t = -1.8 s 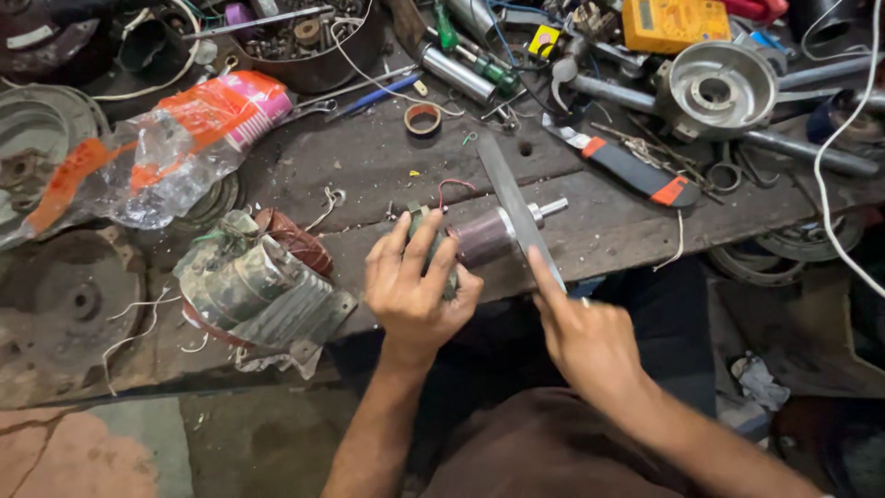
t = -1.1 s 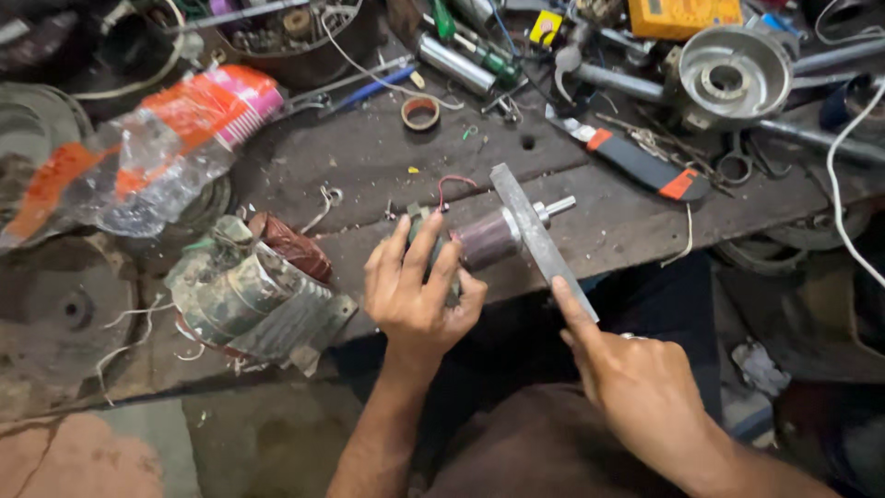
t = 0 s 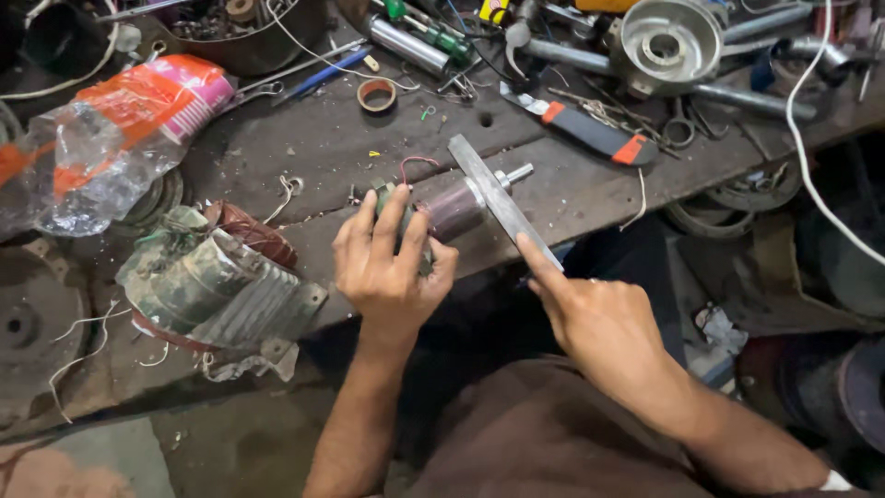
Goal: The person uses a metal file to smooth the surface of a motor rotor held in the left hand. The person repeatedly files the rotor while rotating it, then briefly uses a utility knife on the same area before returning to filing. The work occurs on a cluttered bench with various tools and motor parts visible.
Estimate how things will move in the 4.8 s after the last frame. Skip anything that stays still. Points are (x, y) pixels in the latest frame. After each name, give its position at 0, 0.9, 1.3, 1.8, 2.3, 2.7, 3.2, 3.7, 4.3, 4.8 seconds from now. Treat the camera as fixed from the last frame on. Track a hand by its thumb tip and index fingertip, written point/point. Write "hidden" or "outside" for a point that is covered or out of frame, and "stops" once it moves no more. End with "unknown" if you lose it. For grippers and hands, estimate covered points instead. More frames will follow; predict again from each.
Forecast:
flat metal file: (509, 210) (516, 228) (508, 227) (506, 208) (499, 203) (518, 246) (509, 247) (524, 258) (528, 249) (510, 247)
left hand: (429, 237)/(422, 212) (416, 244)/(407, 219) (418, 248)/(409, 220) (428, 239)/(421, 210) (428, 238)/(421, 209) (423, 242)/(419, 212) (413, 245)/(404, 217) (412, 238)/(406, 214) (425, 239)/(416, 211) (420, 243)/(409, 218)
right hand: (545, 300)/(536, 245) (542, 302)/(528, 248) (541, 327)/(525, 269) (540, 298)/(517, 255) (508, 309)/(507, 259) (521, 310)/(517, 278) (523, 324)/(524, 297) (525, 324)/(525, 296) (544, 314)/(537, 286) (521, 323)/(521, 300)

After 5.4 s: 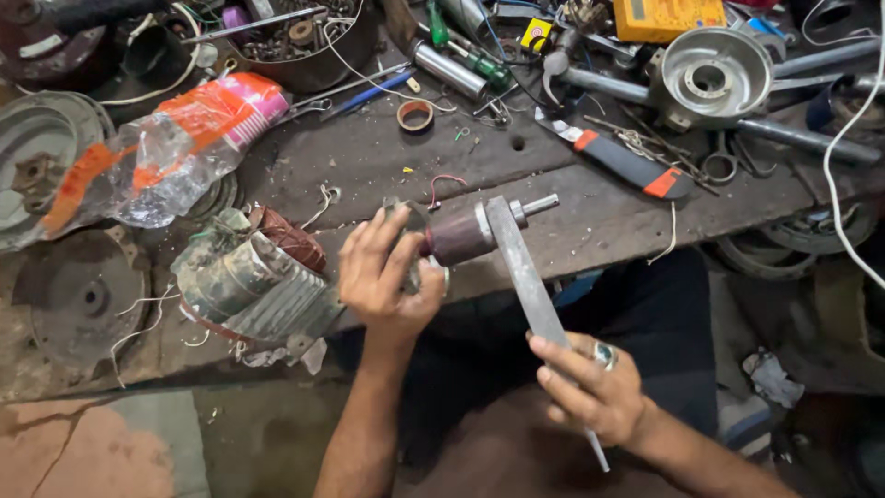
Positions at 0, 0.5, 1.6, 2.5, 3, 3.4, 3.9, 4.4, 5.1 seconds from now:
flat metal file: (539, 310) (586, 335) (534, 287) (547, 268) (547, 292) (529, 255) (561, 311) (557, 277) (560, 286)
motor rotor with shaft: (458, 235) (461, 232) (462, 231) (477, 228) stops
left hand: (425, 256)/(419, 231) (429, 256)/(422, 232) (434, 247)/(427, 224) (454, 248)/(445, 224) (449, 256)/(445, 230) (442, 256)/(435, 228) (450, 258)/(446, 231) stops
right hand: (539, 389)/(548, 368) (609, 401)/(613, 362) (534, 338)/(534, 318) (561, 342)/(558, 322) (552, 354)/(545, 332) (544, 347)/(539, 322) (549, 371)/(552, 340) (566, 341)/(561, 326) (573, 348)/(573, 325)

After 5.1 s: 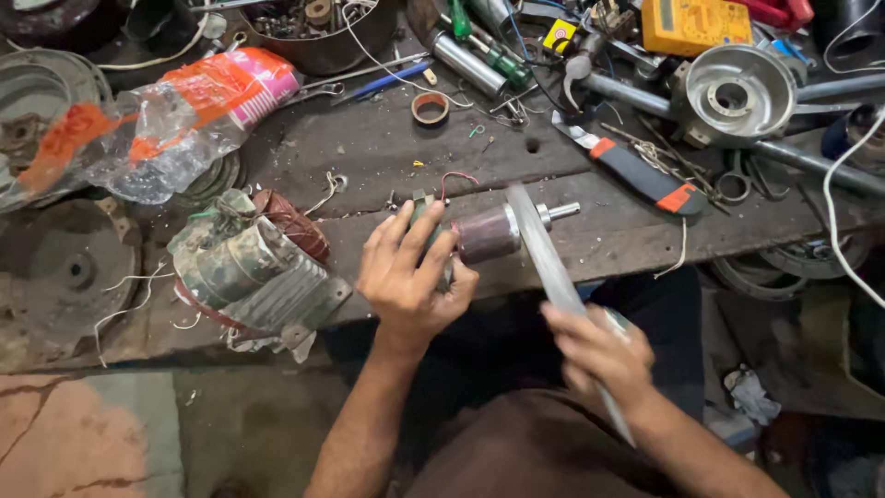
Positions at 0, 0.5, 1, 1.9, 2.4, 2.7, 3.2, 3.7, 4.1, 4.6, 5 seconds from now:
flat metal file: (563, 295) (569, 314) (574, 304) (561, 299) (656, 330) (672, 295) (660, 208) (599, 188) (577, 199) stops
motor rotor with shaft: (484, 234) (486, 232) (490, 233) (484, 230) (481, 230) (475, 233) stops
left hand: (453, 255)/(452, 229) (456, 252)/(454, 222) (459, 252)/(455, 227) (459, 243)/(455, 217) (451, 253)/(446, 225) (442, 256)/(437, 232) (432, 255)/(428, 228) (427, 253)/(423, 224) (428, 252)/(426, 223) (442, 246)/(442, 220) (438, 243)/(438, 218)
right hand: (572, 358)/(573, 336) (566, 354)/(568, 341) (564, 342)/(568, 328) (551, 333)/(557, 321) (707, 422)/(722, 395) (685, 360)/(708, 336) (700, 231)/(693, 222) (631, 224)/(632, 179) (618, 241)/(615, 205) (555, 226)/(555, 208) (553, 225)/(554, 217)

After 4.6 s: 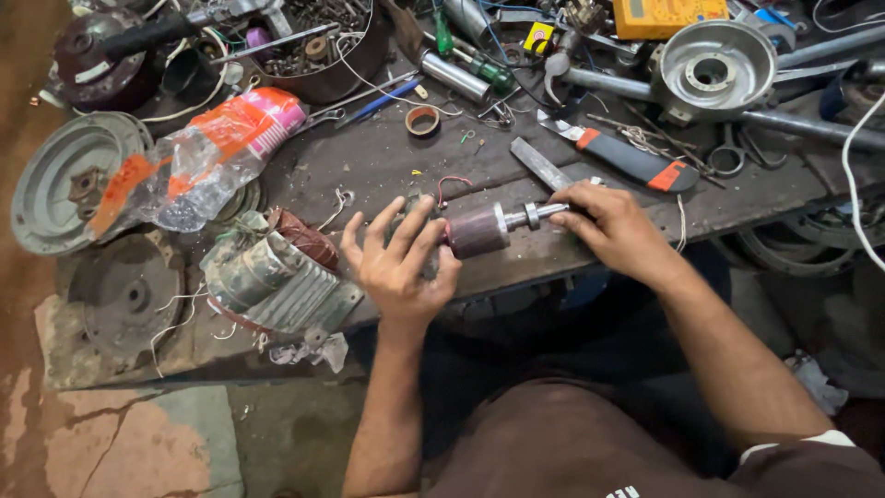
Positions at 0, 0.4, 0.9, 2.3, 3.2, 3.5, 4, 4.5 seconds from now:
flat metal file: (570, 190) (570, 190) (575, 190) (573, 268) (645, 258) (581, 205) (593, 215) (593, 215)
left hand: (445, 247)/(442, 223) (440, 245)/(437, 221) (443, 254)/(442, 227) (455, 257)/(450, 230) (435, 255)/(426, 231) (435, 260)/(426, 232) (452, 268)/(446, 237) (439, 264)/(434, 234)
right hand: (556, 219)/(555, 202) (555, 218)/(556, 210) (599, 224)/(627, 202) (591, 317)/(597, 264) (650, 288)/(661, 242) (566, 258)/(569, 208) (548, 294)/(528, 254) (613, 205)/(616, 190)

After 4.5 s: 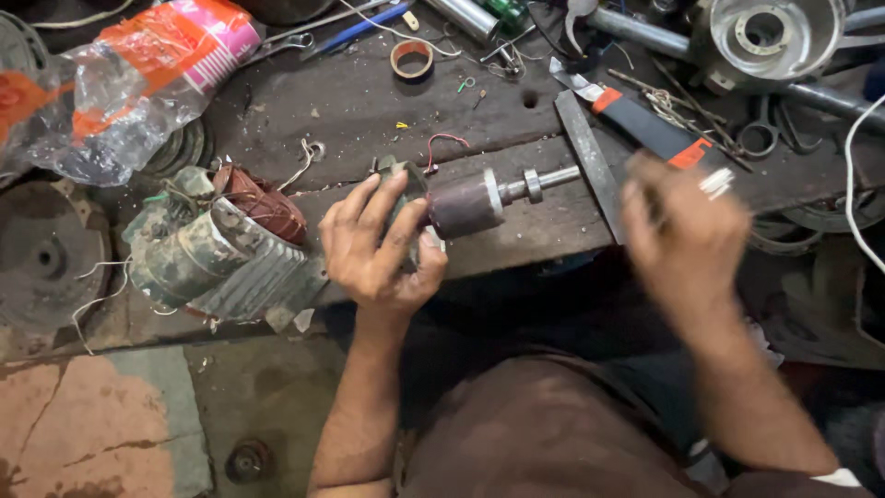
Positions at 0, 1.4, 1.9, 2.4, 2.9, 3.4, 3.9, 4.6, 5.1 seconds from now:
orange and black utility knife: (642, 126) (533, 264) (536, 247) (539, 253) (534, 259) (545, 260) (537, 266) (551, 241) (545, 251)
left hand: (423, 231)/(419, 197) (438, 227)/(431, 193) (432, 231)/(428, 198) (427, 228)/(418, 198) (437, 225)/(431, 191) (436, 220)/(430, 187) (424, 231)/(417, 199) (441, 221)/(435, 189) (437, 218)/(430, 186)
right hand: (624, 175)/(631, 158) (553, 290)/(557, 236) (550, 280)/(552, 232) (554, 282)/(561, 235) (542, 288)/(545, 239) (539, 299)/(556, 231) (533, 294)/(544, 236) (541, 279)/(552, 230) (539, 280)/(547, 230)

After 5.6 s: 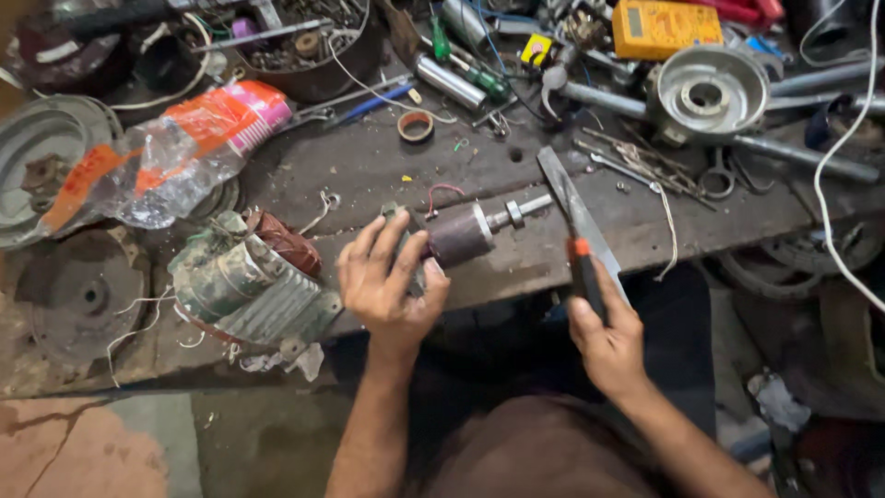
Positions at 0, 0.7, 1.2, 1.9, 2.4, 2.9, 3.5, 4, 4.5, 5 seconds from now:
orange and black utility knife: (585, 268) (542, 282) (547, 285) (537, 288) (541, 275) (547, 270) (557, 268) (546, 285) (532, 286) (537, 285)
left hand: (429, 261)/(423, 232) (440, 259)/(438, 231) (439, 259)/(437, 231) (433, 256)/(428, 229) (429, 259)/(424, 230) (444, 252)/(431, 226) (437, 248)/(425, 221) (434, 257)/(427, 227) stops
right hand: (570, 302)/(582, 253) (549, 317)/(551, 270) (556, 321)/(553, 284) (547, 319)/(528, 305) (538, 303)/(537, 281) (543, 300)/(552, 251) (555, 293)/(562, 251) (545, 313)/(545, 284) (541, 315)/(540, 306) (546, 315)/(543, 306)

